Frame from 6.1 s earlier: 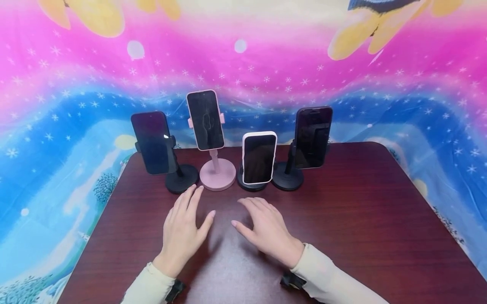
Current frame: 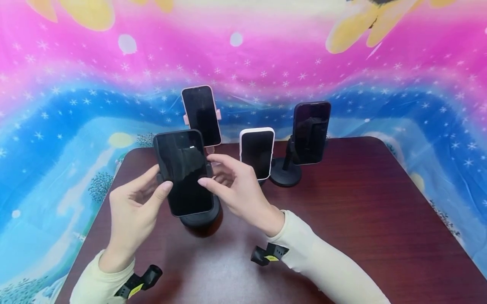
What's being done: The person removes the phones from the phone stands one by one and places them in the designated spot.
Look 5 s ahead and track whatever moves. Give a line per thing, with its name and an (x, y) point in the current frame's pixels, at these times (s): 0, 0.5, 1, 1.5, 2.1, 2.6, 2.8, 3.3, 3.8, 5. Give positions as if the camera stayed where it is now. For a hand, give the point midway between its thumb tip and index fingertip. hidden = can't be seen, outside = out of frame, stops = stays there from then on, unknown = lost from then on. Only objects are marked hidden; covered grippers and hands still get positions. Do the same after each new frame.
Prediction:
black smartphone: (184, 172) (201, 179) (220, 182) (242, 181) (254, 180) (258, 180) (258, 181) (257, 183) stops
black phone stand: (201, 219) (211, 226) (220, 228) (233, 226) (243, 225) stops
left hand: (169, 172) (186, 179) (206, 181) (228, 183) (239, 180) (244, 180) (244, 180) (244, 182) stops
right hand: (204, 171) (221, 178) (240, 181) (260, 181) (272, 180) (276, 180) (276, 180) (275, 183) (272, 176) (254, 161)

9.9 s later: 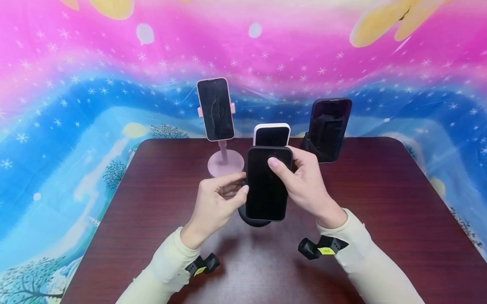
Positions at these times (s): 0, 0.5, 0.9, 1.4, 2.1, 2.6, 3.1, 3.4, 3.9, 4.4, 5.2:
black smartphone: (269, 183) (268, 182) (267, 182) (267, 180) (268, 177) (268, 174) (268, 172) (268, 170) (268, 167) stops
black phone stand: (256, 222) (256, 222) (255, 222) (255, 222) (256, 220) (256, 218) (256, 216) (256, 215) (255, 213) stops
right hand: (269, 159) (269, 157) (269, 157) (269, 155) (269, 152) (269, 148) (269, 144) (269, 139) (267, 135) (270, 139) (271, 138)

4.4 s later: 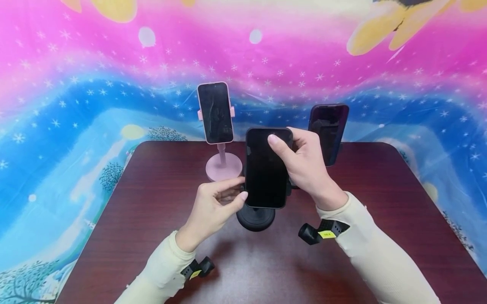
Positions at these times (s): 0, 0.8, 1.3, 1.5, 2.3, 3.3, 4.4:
black smartphone: (268, 167) (269, 166) (269, 165) (269, 161) (270, 159) stops
right hand: (270, 142) (271, 141) (272, 139) (271, 135) (274, 131) (276, 131) (277, 128)

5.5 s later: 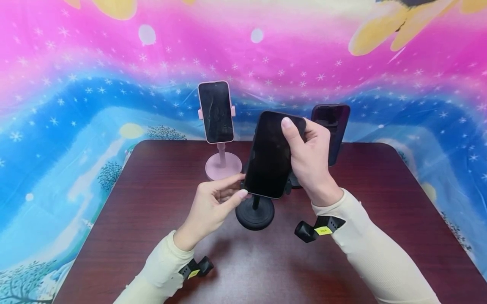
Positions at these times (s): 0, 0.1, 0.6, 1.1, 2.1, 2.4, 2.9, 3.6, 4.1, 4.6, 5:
black smartphone: (274, 155) (273, 155) (285, 135) (309, 130) (324, 140) (331, 146) (341, 155) (345, 169) (349, 176) (351, 186) (354, 193)
black phone stand: (255, 203) (255, 203) (256, 201) (257, 200) (257, 199) (258, 199) (258, 200) (257, 200) (257, 199) (250, 200) (246, 200)
left hand: (249, 185) (249, 185) (249, 188) (249, 186) (251, 186) (252, 185) (254, 185) (258, 185) (257, 185) (247, 185) (239, 184)
right hand: (286, 130) (286, 130) (300, 112) (327, 102) (341, 109) (346, 117) (356, 130) (360, 144) (363, 154) (366, 168) (365, 171)

